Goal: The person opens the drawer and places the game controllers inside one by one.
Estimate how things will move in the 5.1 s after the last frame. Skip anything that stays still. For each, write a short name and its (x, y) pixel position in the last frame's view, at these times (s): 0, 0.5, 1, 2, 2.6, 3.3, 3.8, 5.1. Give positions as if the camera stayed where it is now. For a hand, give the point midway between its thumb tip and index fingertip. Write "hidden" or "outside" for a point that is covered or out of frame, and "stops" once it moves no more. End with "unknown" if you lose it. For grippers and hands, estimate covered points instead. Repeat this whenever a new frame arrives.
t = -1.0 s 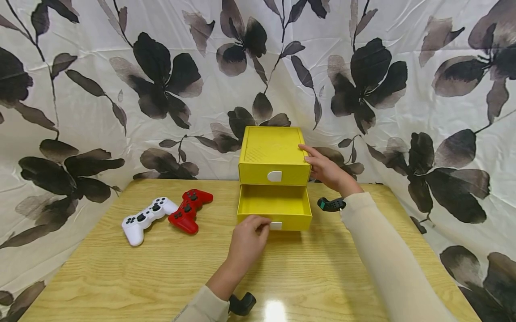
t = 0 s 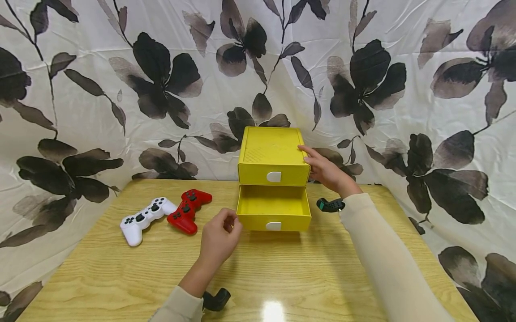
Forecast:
red game controller: (187, 209) (187, 209) (187, 209) (194, 200) (193, 200) (198, 200) (200, 199) (200, 192)
left hand: (230, 219) (215, 208) (202, 203) (189, 202) (188, 203) (191, 207) (193, 205) (190, 196)

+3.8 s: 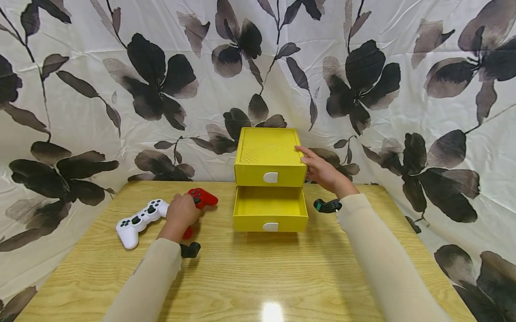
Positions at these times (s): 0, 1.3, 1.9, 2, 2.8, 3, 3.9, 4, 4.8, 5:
red game controller: (198, 200) (198, 193) (202, 192) (203, 191) (222, 189) (231, 188) (257, 186) (261, 187) (279, 190) (281, 192)
left hand: (190, 207) (187, 197) (189, 193) (190, 193) (207, 191) (216, 188) (243, 183) (247, 183) (263, 187) (266, 187)

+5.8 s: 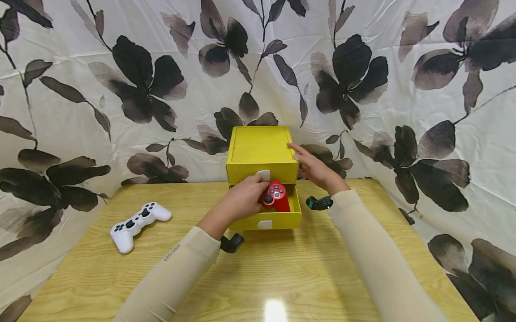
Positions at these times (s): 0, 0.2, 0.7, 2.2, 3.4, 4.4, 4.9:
red game controller: (270, 198) (270, 199) (267, 200) (268, 202) (251, 201) stops
left hand: (260, 195) (259, 196) (256, 199) (260, 203) (252, 202) (248, 216) (247, 224)

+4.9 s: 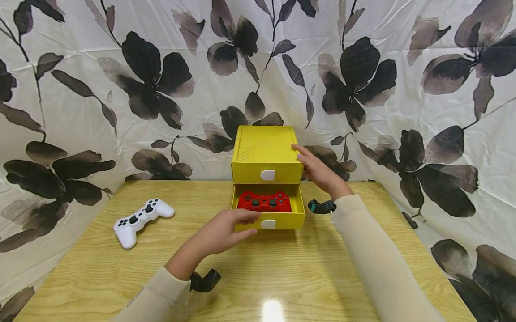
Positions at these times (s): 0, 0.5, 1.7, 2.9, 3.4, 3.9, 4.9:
yellow drawer with white tab: (268, 218) (268, 218) (268, 219) (268, 211) (267, 207) (266, 204) (266, 198)
left hand: (252, 223) (254, 226) (260, 222) (259, 214) (258, 209) (257, 206) (256, 199)

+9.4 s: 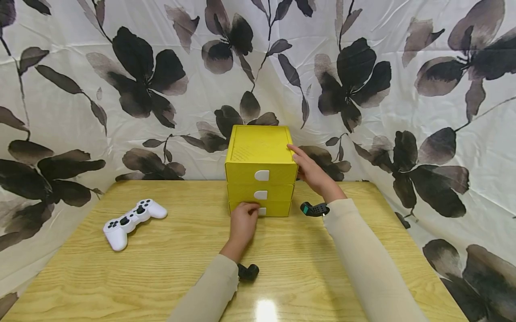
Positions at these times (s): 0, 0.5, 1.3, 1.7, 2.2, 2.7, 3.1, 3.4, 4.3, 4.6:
yellow drawer with white tab: (260, 209) (261, 209) (261, 212) (260, 214) (260, 219) (260, 224) (260, 228) (261, 231) (261, 236) (260, 236)
left hand: (252, 207) (251, 208) (252, 211) (252, 214) (251, 218) (251, 224) (251, 228) (251, 232) (251, 238) (251, 238)

